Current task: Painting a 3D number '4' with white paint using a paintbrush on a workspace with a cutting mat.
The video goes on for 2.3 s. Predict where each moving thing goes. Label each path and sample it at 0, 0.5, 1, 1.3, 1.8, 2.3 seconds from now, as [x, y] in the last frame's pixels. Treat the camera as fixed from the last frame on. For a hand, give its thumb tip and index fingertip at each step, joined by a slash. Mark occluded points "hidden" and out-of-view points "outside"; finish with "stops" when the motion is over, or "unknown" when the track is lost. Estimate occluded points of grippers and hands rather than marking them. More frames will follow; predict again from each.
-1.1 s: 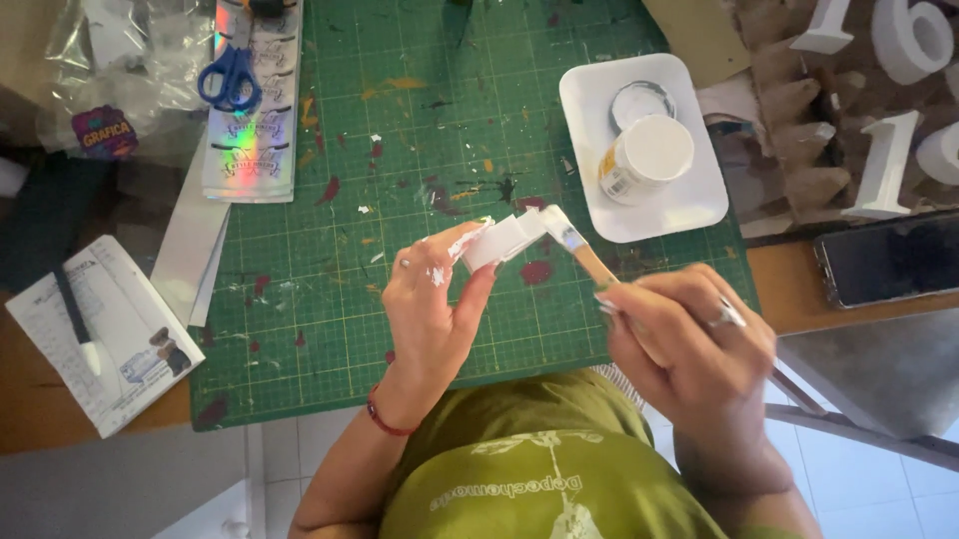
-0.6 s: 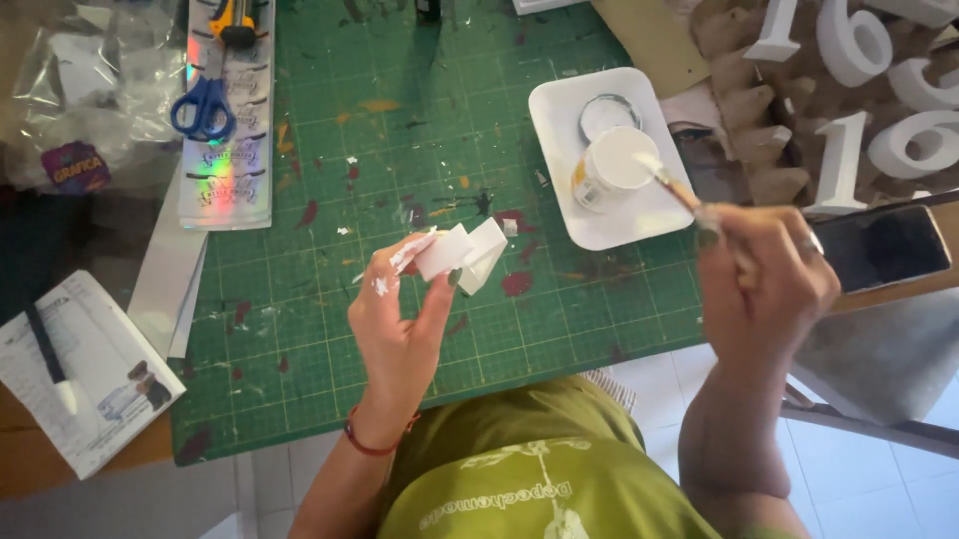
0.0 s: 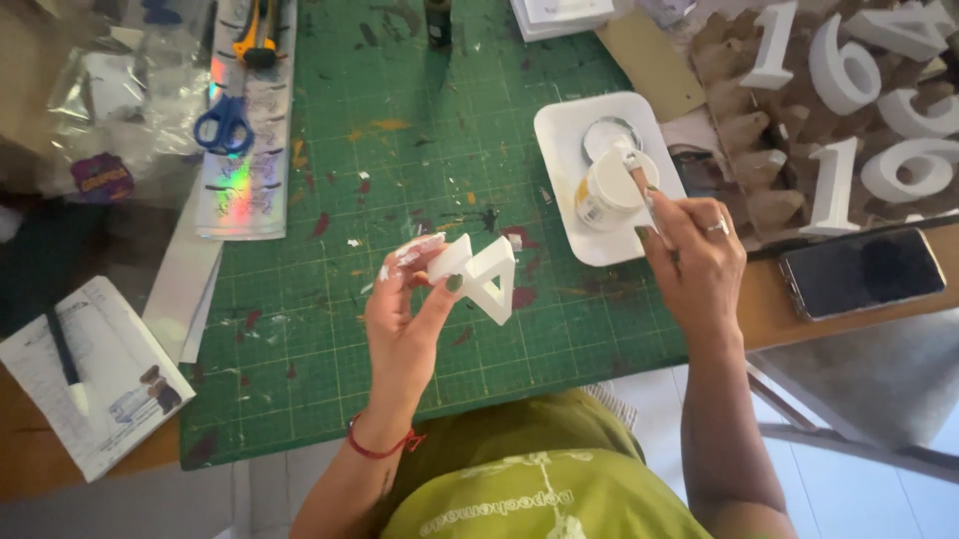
wooden-handled paintbrush: [643, 184] [644, 201] [664, 201] stops
left hand: [453, 280]/[438, 249] [458, 281]/[444, 246] [426, 254]/[415, 230] [427, 273]/[414, 246] [427, 264]/[411, 236] [428, 265]/[413, 238]
right hand: [649, 224]/[653, 195] [647, 229]/[676, 194] [656, 295]/[774, 236] [661, 302]/[766, 244] [667, 286]/[764, 227] [664, 281]/[749, 221]

